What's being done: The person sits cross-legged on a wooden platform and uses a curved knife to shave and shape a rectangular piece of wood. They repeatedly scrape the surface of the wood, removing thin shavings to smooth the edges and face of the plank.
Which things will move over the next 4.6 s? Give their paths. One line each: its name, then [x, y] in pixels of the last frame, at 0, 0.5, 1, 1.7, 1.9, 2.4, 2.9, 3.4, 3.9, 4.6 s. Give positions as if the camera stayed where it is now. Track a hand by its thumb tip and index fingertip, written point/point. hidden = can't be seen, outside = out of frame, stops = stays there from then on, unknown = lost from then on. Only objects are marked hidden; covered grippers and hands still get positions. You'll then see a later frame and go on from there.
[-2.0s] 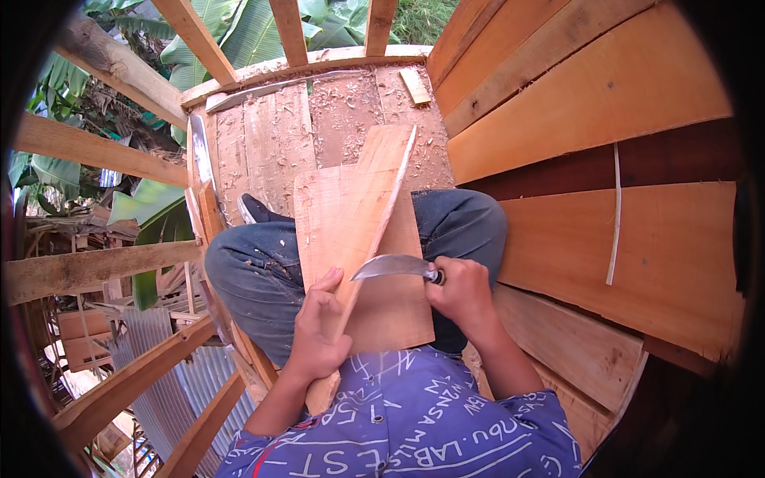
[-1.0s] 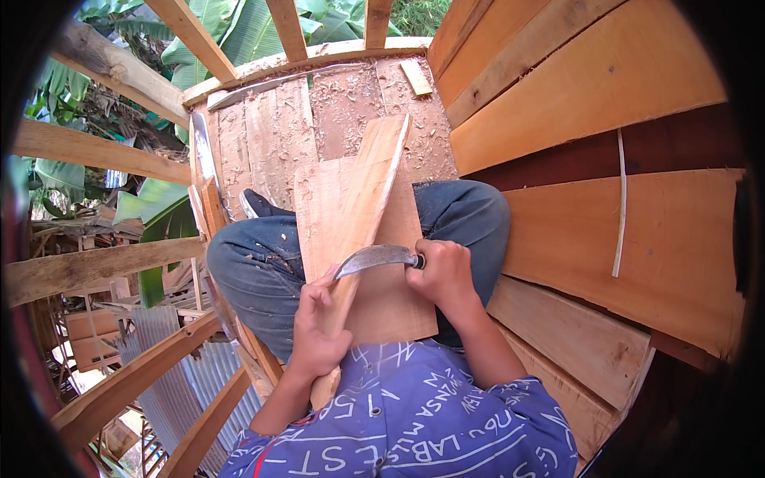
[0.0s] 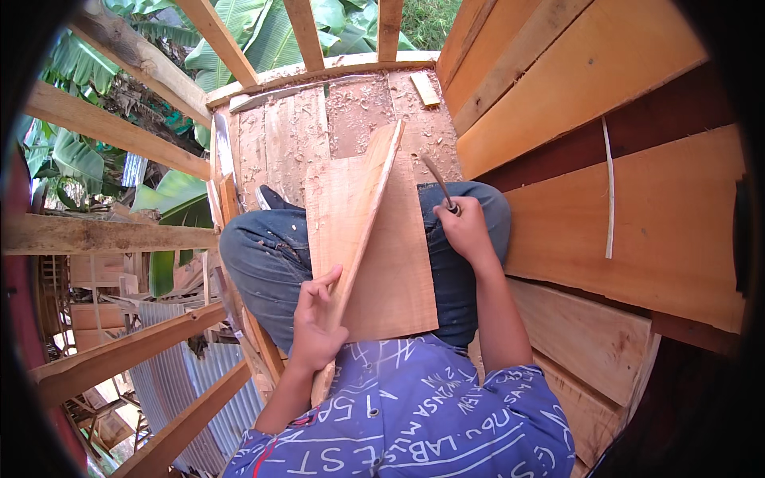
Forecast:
curved knife: [441, 185] [407, 129] [447, 135] [394, 228] [394, 209] [423, 186] [381, 236] [383, 236] [385, 235] [393, 235]
narrow wooden plank: [361, 245] [332, 265] [352, 271] [366, 234] [373, 235] [381, 235] [378, 228] [380, 230] [381, 236] [381, 247]
left hand: [340, 327]/[324, 303] [330, 342]/[306, 319] [330, 341]/[312, 306] [343, 311]/[353, 254] [346, 314]/[366, 253] [351, 325]/[367, 256] [351, 324]/[361, 258] [355, 325]/[366, 258] [355, 325]/[366, 257] [354, 329]/[364, 264]
right hand: [438, 202]/[441, 215] [407, 149]/[402, 151] [436, 154]/[429, 159] [399, 232]/[418, 240] [394, 223]/[421, 230] [423, 201]/[449, 222] [400, 229]/[435, 238] [400, 233]/[432, 240] [401, 236]/[432, 242] [421, 228]/[445, 241]

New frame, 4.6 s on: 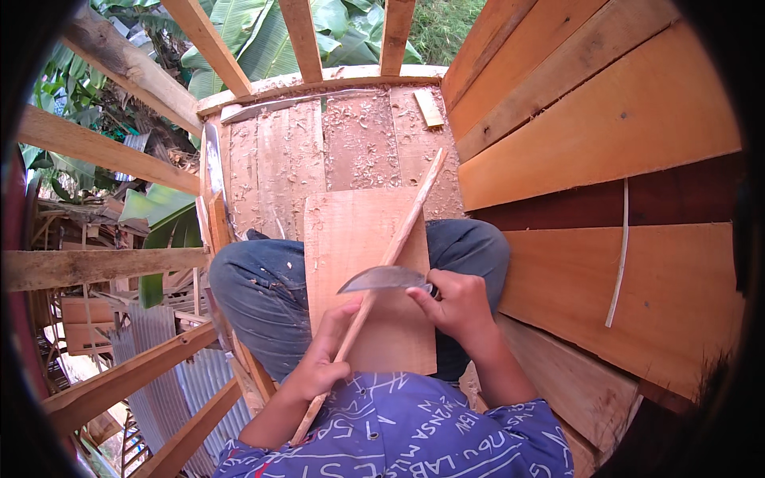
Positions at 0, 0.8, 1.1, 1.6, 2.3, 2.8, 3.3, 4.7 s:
curved knife: [390, 277] [408, 262] [419, 262] [394, 284] [446, 247] [420, 256] [406, 252] [404, 232]
narrow wooden plank: [377, 289] [368, 300] [352, 307] [370, 306] [376, 297] [369, 296] [364, 290] [359, 267]
left hand: [349, 373]/[359, 306] [348, 372]/[356, 313] [335, 369]/[345, 317] [354, 361]/[367, 319] [356, 361]/[370, 318] [352, 361]/[366, 315] [345, 356]/[358, 311] [337, 347]/[351, 297]
right hand: [419, 273]/[443, 283] [421, 284]/[434, 295] [429, 288]/[437, 294] [411, 302]/[432, 305] [447, 276]/[468, 290] [425, 283]/[447, 294] [411, 279]/[433, 289] [406, 256]/[435, 267]

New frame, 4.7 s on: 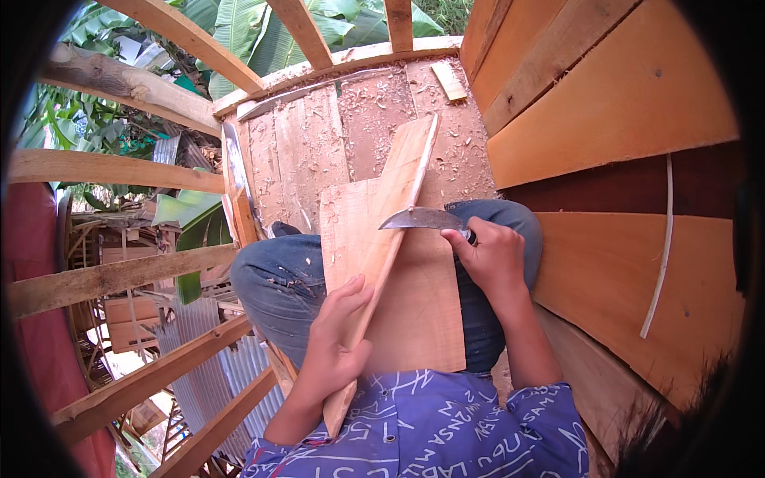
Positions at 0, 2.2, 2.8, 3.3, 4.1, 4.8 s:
curved knife: [428, 219] [419, 155] [453, 168] [432, 198] [414, 221] [409, 240]
narrow wooden plank: [379, 258] [352, 297] [365, 265] [375, 260] [374, 261] [366, 261]
left hand: [356, 341]/[369, 290] [347, 358]/[343, 318] [361, 330]/[358, 287] [369, 332]/[365, 291] [369, 337]/[368, 294] [361, 334]/[358, 292]
right hand: [430, 245]/[463, 255] [407, 192]/[429, 185] [445, 183]/[433, 199] [437, 226]/[459, 239] [423, 245]/[455, 250] [420, 257]/[436, 265]

